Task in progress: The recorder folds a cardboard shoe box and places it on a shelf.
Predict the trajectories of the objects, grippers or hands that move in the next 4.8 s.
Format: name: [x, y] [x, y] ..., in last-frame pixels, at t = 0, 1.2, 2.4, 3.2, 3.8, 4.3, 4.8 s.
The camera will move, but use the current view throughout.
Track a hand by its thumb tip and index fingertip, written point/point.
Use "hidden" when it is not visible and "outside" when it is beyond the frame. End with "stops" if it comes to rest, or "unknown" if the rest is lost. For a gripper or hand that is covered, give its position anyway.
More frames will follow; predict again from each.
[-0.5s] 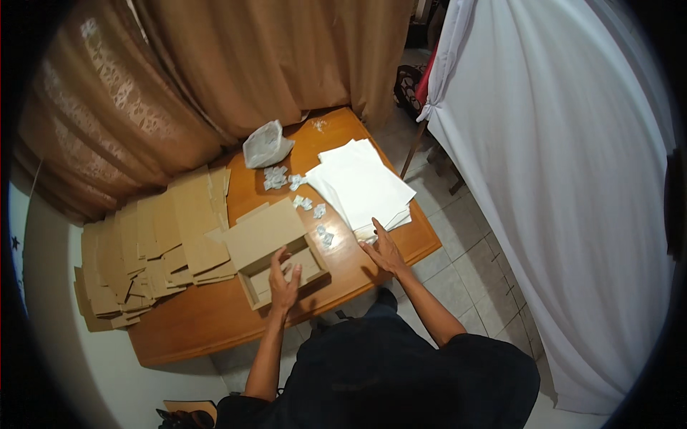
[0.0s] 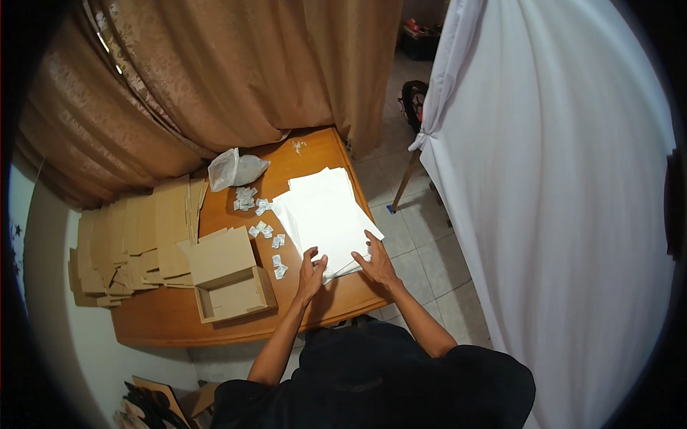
white tissue paper sheet: [334, 224] [328, 220] [325, 216] [320, 230] [317, 223] [280, 259] [250, 357]
left hand: [324, 257]/[316, 249] [331, 249]/[316, 243] [339, 273]/[328, 259] [334, 267]/[317, 258] [326, 260]/[308, 253] [241, 250]/[212, 231] [221, 293]/[231, 270]
right hand: [353, 255]/[368, 233] [357, 225]/[360, 217] [350, 205]/[349, 203] [356, 223]/[360, 221] [339, 205]/[338, 202] [300, 259]/[293, 255] [241, 345]/[241, 339]

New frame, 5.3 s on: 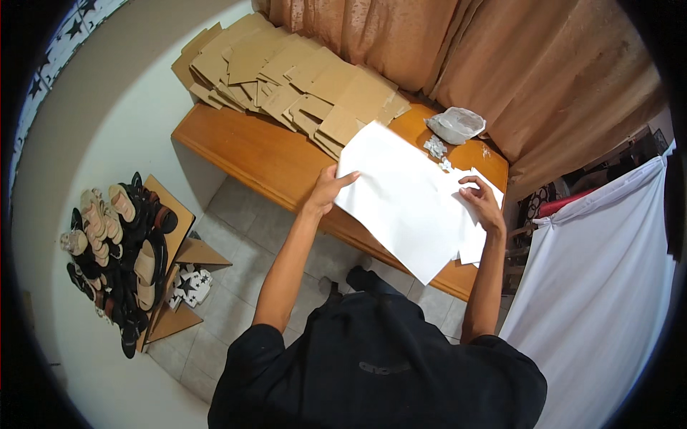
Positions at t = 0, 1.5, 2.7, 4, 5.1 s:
white tissue paper sheet: [403, 202] [385, 201] [373, 213] [375, 215] [380, 212]
left hand: [359, 174]/[359, 169] [336, 188]/[331, 189] [354, 207]/[363, 202] [358, 211]/[370, 203] [369, 209]/[369, 200]
right hand: [459, 192]/[460, 185] [426, 217]/[436, 214] [394, 219]/[393, 205] [392, 223]/[392, 208] [396, 216]/[397, 208]

